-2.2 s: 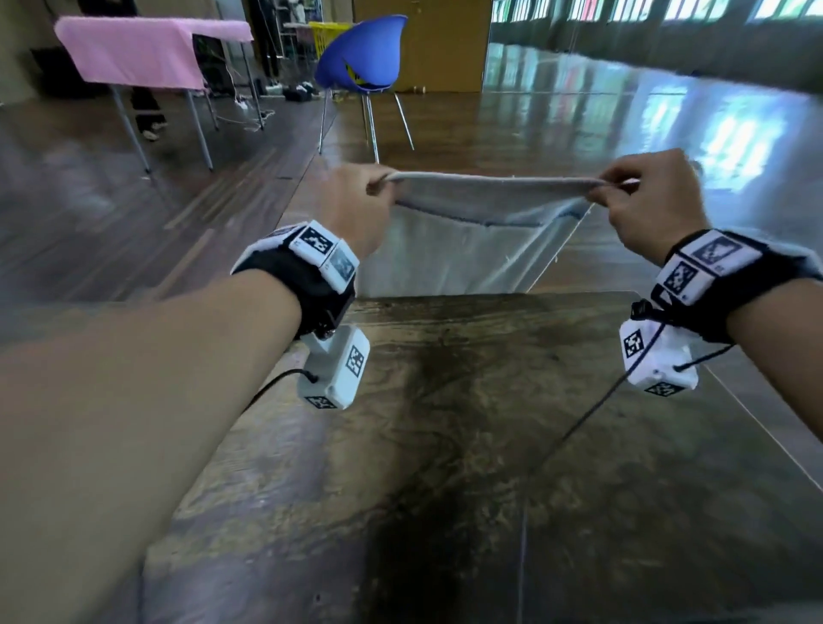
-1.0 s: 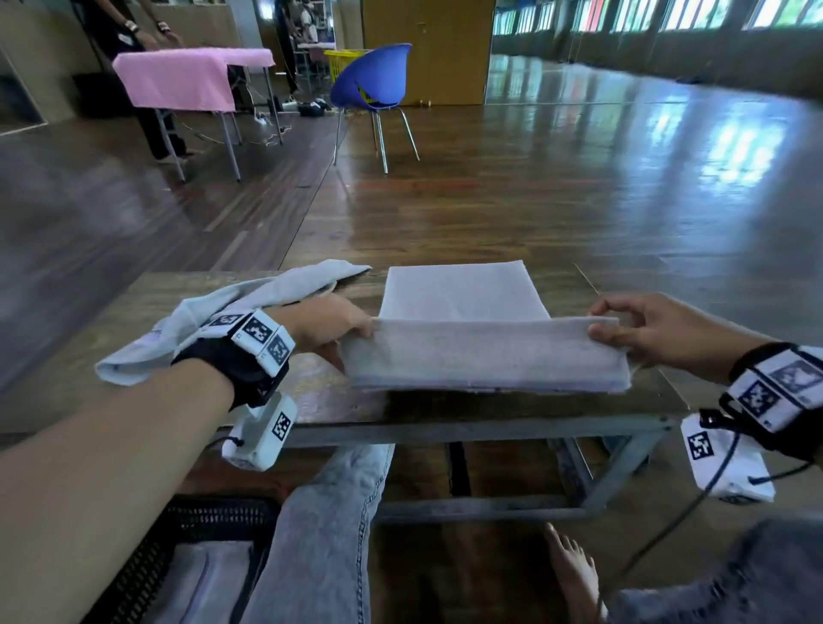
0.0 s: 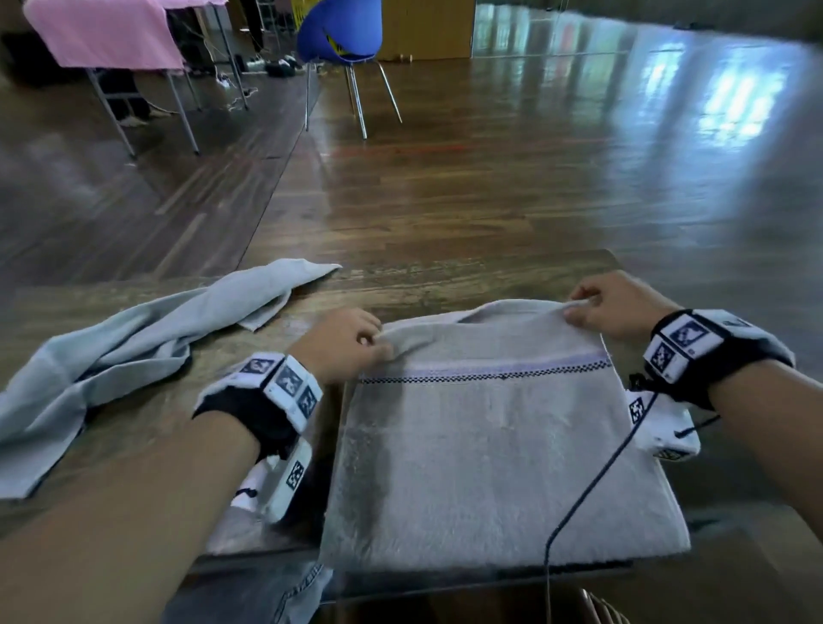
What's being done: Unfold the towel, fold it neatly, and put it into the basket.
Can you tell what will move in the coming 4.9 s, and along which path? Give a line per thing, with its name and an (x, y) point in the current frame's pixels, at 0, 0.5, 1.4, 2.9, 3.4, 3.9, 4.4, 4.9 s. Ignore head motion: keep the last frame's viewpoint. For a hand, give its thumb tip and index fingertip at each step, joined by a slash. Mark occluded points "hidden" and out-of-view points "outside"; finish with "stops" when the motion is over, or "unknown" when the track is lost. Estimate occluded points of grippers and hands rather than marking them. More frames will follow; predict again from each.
grey towel with checkered stripe: (495, 437) (488, 427) (546, 489) (554, 490) (555, 489) (549, 488) (550, 478) (520, 465)
left hand: (391, 341)/(373, 352) (358, 312)/(359, 327) (551, 344)/(544, 344) (569, 339)/(568, 345) (570, 339)/(574, 343) (574, 339)/(575, 340) (558, 339)/(556, 338) (478, 378)/(461, 377)
right hand: (564, 313)/(569, 313) (577, 309)/(586, 313) (571, 365)/(576, 361) (580, 353)/(597, 356) (588, 345)/(602, 351) (586, 345)/(576, 340) (567, 333)/(564, 323) (590, 330)/(599, 327)

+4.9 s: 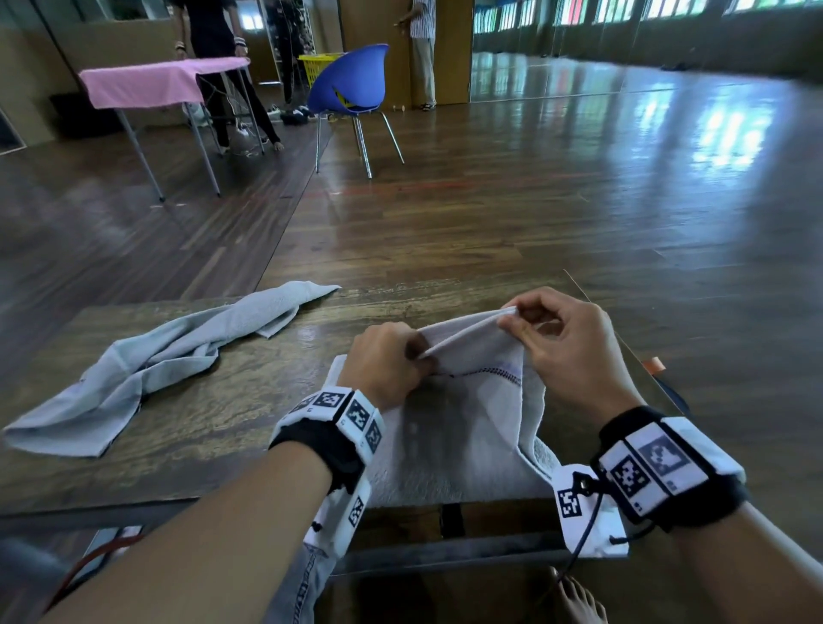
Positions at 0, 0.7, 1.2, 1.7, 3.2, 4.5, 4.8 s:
grey towel with checkered stripe: (460, 418) (422, 340) (406, 271) (421, 399) (411, 339) (419, 385) (415, 402)
left hand: (436, 361)/(424, 362) (307, 237)/(303, 239) (274, 266)/(271, 264) (303, 379)/(297, 387) (315, 310)/(309, 307) (331, 392)/(325, 383) (354, 389)/(331, 414)
right hand: (500, 317)/(504, 315) (539, 200)/(547, 203) (547, 237)/(541, 231) (545, 365)/(546, 367) (498, 297)/(502, 292) (515, 393)/(525, 394) (481, 397)/(490, 411)

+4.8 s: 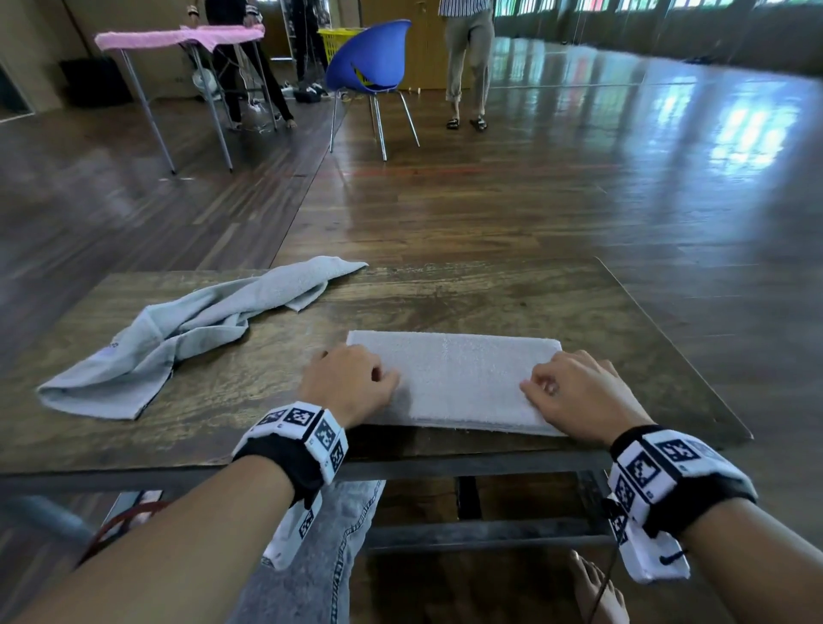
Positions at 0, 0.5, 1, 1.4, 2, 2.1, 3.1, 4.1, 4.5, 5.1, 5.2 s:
grey towel with checkered stripe: (455, 381) (449, 379) (454, 382) (456, 383) (454, 373) (452, 373) (470, 378) (485, 361) (481, 368) (450, 371) (449, 371)
left hand: (394, 365)/(370, 389) (451, 368)/(446, 338) (425, 371)/(417, 334) (420, 373)/(404, 333) (426, 373)/(394, 336) (428, 369)/(389, 343) (420, 448)/(435, 399) (442, 335)/(429, 354) (443, 352)/(434, 359) (477, 387)/(452, 355) (495, 407)/(473, 360)
right hand: (524, 378)/(531, 394) (458, 379)/(455, 340) (473, 381)/(486, 341) (500, 380)/(525, 341) (460, 387)/(464, 363) (454, 387)/(455, 368) (504, 363)/(520, 393) (514, 330)/(530, 347) (509, 343)/(517, 336) (508, 393)/(502, 381) (508, 398)/(500, 372)

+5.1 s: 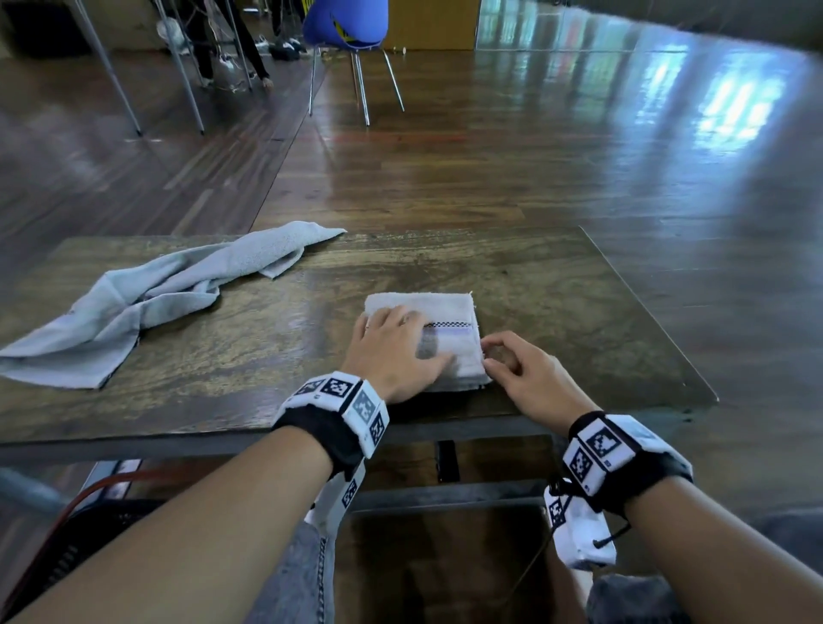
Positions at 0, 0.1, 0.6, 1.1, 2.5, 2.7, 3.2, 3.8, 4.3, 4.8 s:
grey towel with checkered stripe: (427, 337) (426, 337) (428, 336) (426, 332) (421, 340) (421, 339) (424, 342) (421, 347) (422, 354) (428, 327)
left hand: (453, 352)/(430, 321) (470, 371)/(451, 326) (484, 323)/(493, 343) (489, 369)/(492, 364) (420, 333)/(417, 301) (421, 332)/(414, 298) (411, 339)/(401, 301) (394, 343)/(378, 307) (397, 338)/(376, 354) (407, 309)/(396, 297)
right hand: (484, 358)/(479, 347) (484, 363)/(476, 337) (488, 367)/(472, 342) (495, 375)/(472, 336) (433, 325)/(450, 297) (433, 332)/(455, 299) (441, 335)/(463, 302) (455, 345)/(472, 313) (452, 351)/(477, 313) (459, 301)/(476, 305)

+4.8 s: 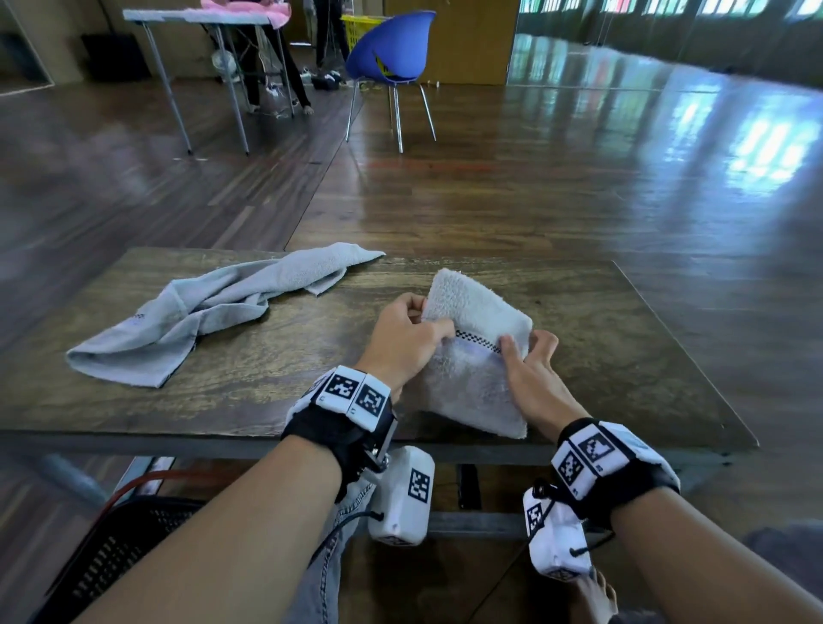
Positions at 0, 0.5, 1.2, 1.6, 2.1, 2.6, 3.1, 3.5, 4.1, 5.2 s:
grey towel with checkered stripe: (473, 352) (265, 330) (29, 623) (127, 600) (150, 599) (169, 583) stops
grey towel with checkered stripe: (212, 306) (212, 306) (212, 306) (212, 306) (212, 306) (212, 306) (267, 291) (305, 281) (414, 276) (446, 258)
left hand: (453, 334)/(441, 322) (212, 303)/(219, 311) outside outside outside (77, 527)/(78, 519) (150, 367)/(146, 355) (205, 321)/(201, 338) (369, 249)/(364, 269) (314, 83)/(318, 95)
right hand: (502, 330)/(516, 334) (319, 297)/(341, 258) (70, 564)/(55, 539) (136, 559)/(142, 542) (152, 551)/(163, 527) (75, 487)/(83, 485) (159, 350)/(159, 356) (220, 355)/(211, 314) (440, 251)/(455, 194) (626, 157)/(623, 194)

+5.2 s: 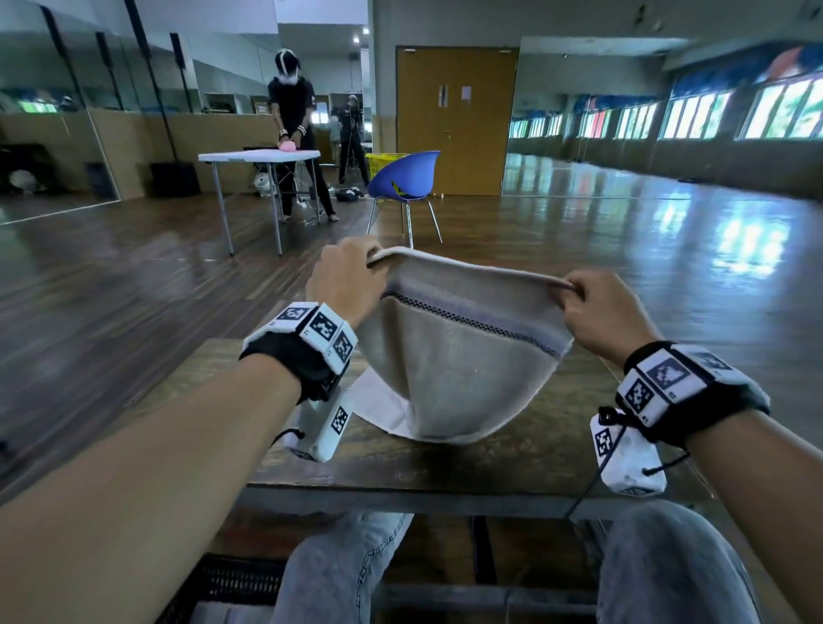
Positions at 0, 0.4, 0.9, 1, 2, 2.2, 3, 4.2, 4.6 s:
grey towel with checkered stripe: (457, 347) (440, 392) (433, 446) (430, 449) (458, 300) (457, 321) (445, 369) (476, 453) (474, 453)
left hand: (388, 261)/(388, 264) (373, 304)/(365, 323) (389, 373)/(373, 383) (396, 397)/(379, 406) (402, 267)/(398, 281) (393, 306)/(402, 314) (392, 383)/(387, 392) (404, 403)/(395, 411) (410, 352)/(402, 355)
right hand: (560, 294)/(560, 315) (548, 339)/(529, 346) (483, 385)/(491, 399) (471, 410)/(478, 419) (505, 272)/(507, 271) (514, 297)/(513, 300) (515, 384)/(514, 390) (545, 397)/(551, 414) (525, 360)/(534, 366)

